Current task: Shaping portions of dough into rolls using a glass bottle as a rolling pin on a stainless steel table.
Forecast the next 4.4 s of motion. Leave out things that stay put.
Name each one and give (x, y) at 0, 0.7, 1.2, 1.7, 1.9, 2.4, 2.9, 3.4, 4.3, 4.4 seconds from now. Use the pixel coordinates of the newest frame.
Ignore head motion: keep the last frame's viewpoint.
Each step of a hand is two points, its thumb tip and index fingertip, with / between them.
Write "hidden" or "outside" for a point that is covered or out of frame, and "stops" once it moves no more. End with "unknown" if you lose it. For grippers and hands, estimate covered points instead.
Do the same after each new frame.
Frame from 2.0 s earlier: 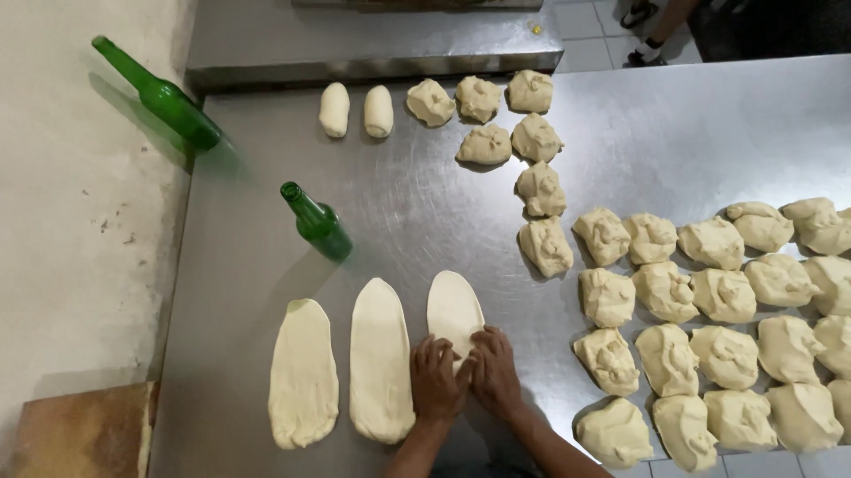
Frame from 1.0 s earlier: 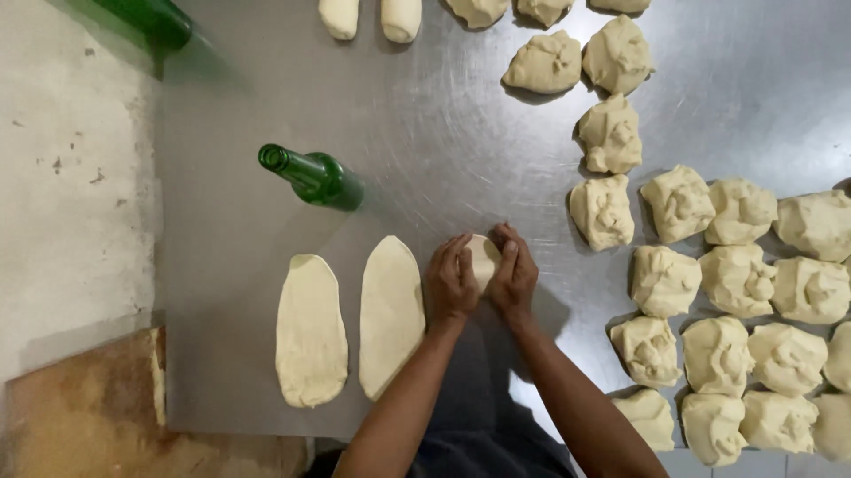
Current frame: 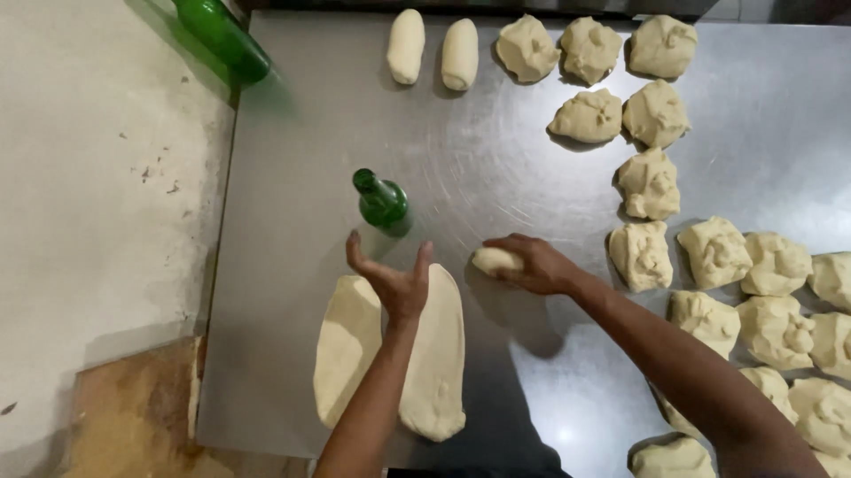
green glass bottle: (382, 202) (267, 214) stops
pale dough portion: (499, 262) (447, 134) stops
pale dough portion: (436, 353) (436, 353) (434, 345) (432, 317) (433, 318) (437, 301) (434, 278) (415, 263) (397, 138) (397, 138)
left hand: (427, 246)/(364, 235) (310, 224)/(237, 212) (410, 436)/(420, 410) (435, 386)/(431, 352) (416, 326)/(418, 302) (408, 284)/(419, 270) (412, 241)/(424, 232) (327, 321)/(337, 312) (324, 434)/(333, 401) (320, 430)/(332, 401)
right hand: (494, 280)/(479, 248) (433, 134)/(476, 98) (438, 446)/(429, 407) (441, 383)/(443, 355) (459, 331)/(457, 311) (465, 279)/(456, 265) (459, 238)/(446, 230) (406, 276)/(398, 244) (356, 387)/(347, 345) (360, 432)/(344, 395)

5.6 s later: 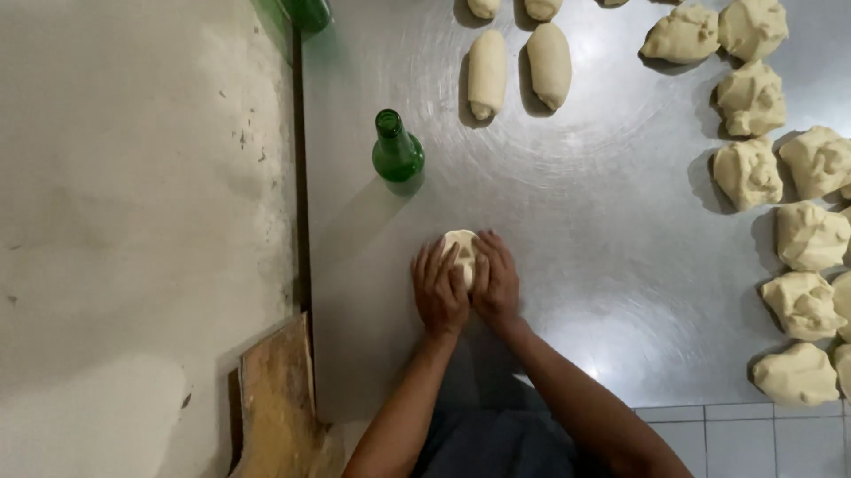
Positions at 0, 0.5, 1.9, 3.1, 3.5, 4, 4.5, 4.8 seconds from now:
green glass bottle: (396, 153) (396, 153) (438, 309) (423, 315) (397, 361) (397, 366) (516, 365) (509, 326)
pale dough portion: (549, 66) (549, 66) (552, 69) (547, 88) stops
pale dough portion: (461, 258) (460, 247) (598, 84) stops
pale dough portion: (747, 174) (747, 174) (747, 174) (731, 187) (637, 333) (479, 345) (484, 346) (491, 334)
left hand: (456, 268)/(454, 248) (438, 226)/(441, 216) (469, 295)/(424, 284) (460, 311)/(416, 297) (433, 359)/(398, 343) (432, 366)/(380, 342) (503, 386)/(507, 332) (493, 326)/(481, 300)
right hand: (483, 261)/(478, 244) (478, 224)/(468, 215) (543, 85)/(573, 31) (735, 180)/(742, 161) (682, 329)/(637, 288) (457, 361)/(482, 320) (522, 373)/(523, 350) (506, 320)/(502, 301)

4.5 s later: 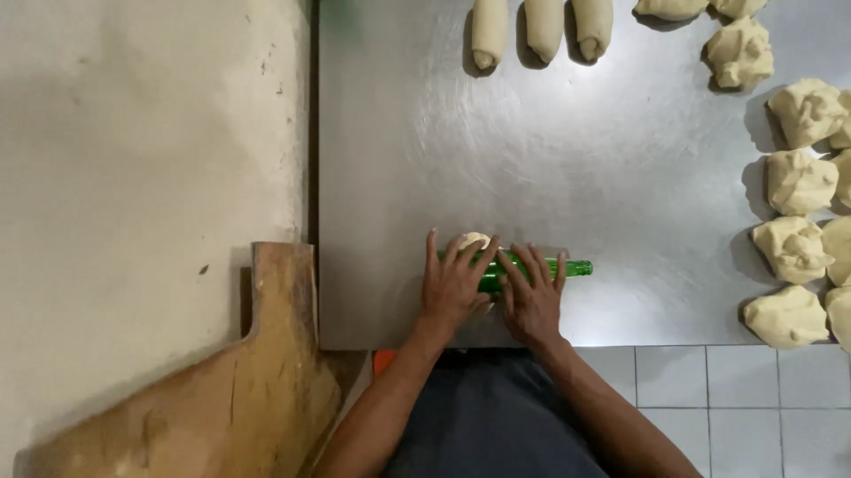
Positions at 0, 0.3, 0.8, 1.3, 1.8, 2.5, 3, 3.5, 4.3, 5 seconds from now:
green glass bottle: (503, 270) (497, 245) (497, 192) (499, 213) (502, 331) (476, 100) (400, 258) (466, 289) (572, 190) (589, 200)
pale dough portion: (475, 263) (482, 258) (480, 243) (475, 225) (475, 247) (471, 241) stops
pale dough portion: (669, 8) (669, 8) (669, 8) hidden hidden outside (702, 11) (555, 268) (552, 251) (558, 243)
left hand: (491, 296)/(495, 239) (483, 239)/(473, 216) (483, 186)/(468, 172) (474, 180)/(451, 172) (476, 343)/(460, 318) (490, 126)/(454, 106) (416, 267)/(406, 263) (490, 324)/(458, 297) (571, 155)/(550, 169) (585, 167)/(554, 147)
right hand: (509, 280)/(510, 256) (496, 236)/(493, 220) (500, 188)/(494, 166) (498, 210)/(498, 194) (504, 352)/(499, 301) outside outside (555, 280)/(563, 251) (581, 158)/(579, 168) (597, 198)/(595, 185)

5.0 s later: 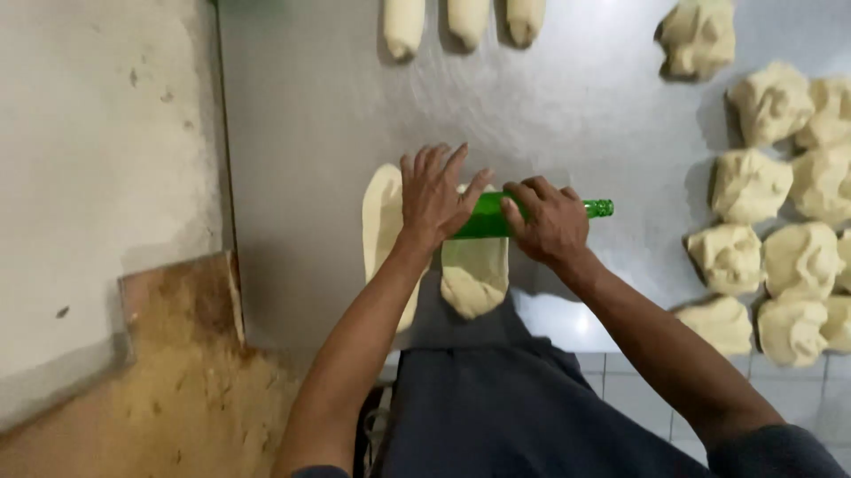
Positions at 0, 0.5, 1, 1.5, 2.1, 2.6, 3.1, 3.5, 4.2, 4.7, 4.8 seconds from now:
green glass bottle: (503, 214) (494, 373) (503, 174) (487, 84) (386, 304) (428, 347) (599, 294) (601, 192) (598, 243) (593, 350) (591, 289)
pale dough portion: hidden hidden hidden outside outside (652, 331) (579, 282) (577, 255) (583, 260) (573, 268) (580, 271)
left hand: (486, 185)/(461, 158) (474, 384)/(473, 356) (494, 210)/(474, 153) (497, 137)/(464, 107) (413, 321)/(399, 311) (449, 375)/(432, 345) (584, 319)/(581, 280) (579, 150)/(557, 160) (579, 207)/(549, 178) (564, 359)/(561, 328) (567, 307)/(566, 276)
right hand: (503, 216)/(504, 200) (498, 390)/(497, 335) (499, 162)/(496, 151) outside outside (627, 320)/(646, 289) (597, 312)/(602, 288) (591, 148)/(593, 164) (595, 239)/(590, 221) (583, 370)/(583, 319) (585, 314)/(591, 269)

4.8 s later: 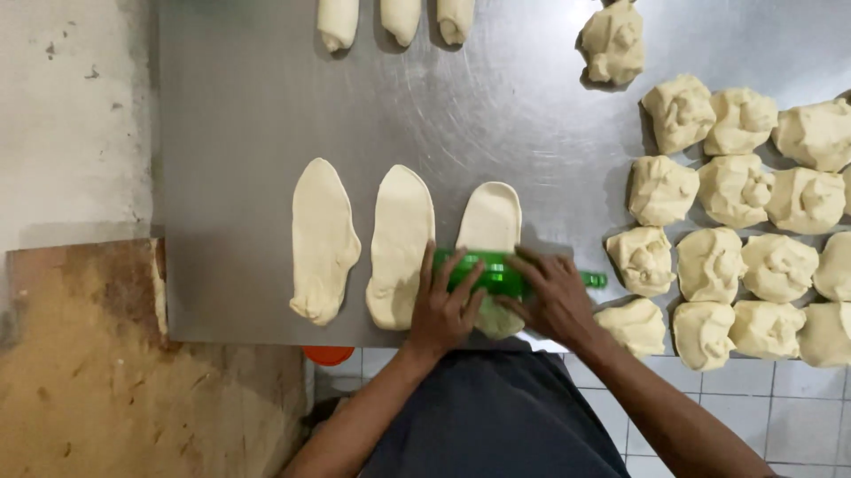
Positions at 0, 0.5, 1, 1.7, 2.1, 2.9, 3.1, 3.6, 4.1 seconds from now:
green glass bottle: (503, 274) (518, 142) (255, 176) (166, 258) stops
pale dough portion: (491, 255) (500, 235) (487, 247) (480, 246) (491, 229) (492, 214) (492, 207) (496, 178) (498, 153)
left hand: (483, 293)/(481, 261) (504, 174)/(490, 132) (311, 194)/(262, 173) (474, 332)/(469, 291) (481, 313)/(495, 295) (513, 298)/(492, 255) (500, 260)/(482, 240) (479, 165)/(476, 153) (478, 142)/(482, 137)
right hand: (502, 301)/(508, 256) (514, 105)/(516, 111) (505, 318)/(509, 290) (503, 316)/(494, 295) (504, 308)/(506, 286) (500, 271)/(504, 252) (518, 250)/(519, 238) (532, 171)/(523, 154) (524, 137)/(510, 132)

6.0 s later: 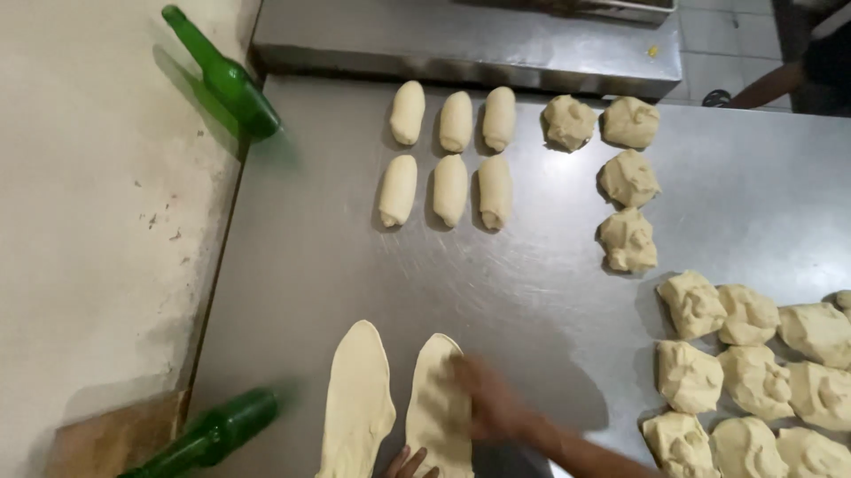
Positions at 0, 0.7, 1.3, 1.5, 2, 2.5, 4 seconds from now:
pale dough portion: (437, 405) (440, 393) (437, 387) (447, 377) (443, 356) (441, 336) (541, 199)
left hand: outside/(434, 464) outside/(435, 433) (449, 441)/(439, 401) (439, 365)/(435, 339) (430, 327)/(437, 318) (429, 328)/(433, 316) outside/(339, 456)
right hand: (450, 421)/(441, 375) (431, 471)/(440, 435) (453, 430)/(455, 406) (482, 365)/(476, 348) (475, 320)/(464, 309) (467, 301)/(448, 298) (507, 239)/(550, 218)

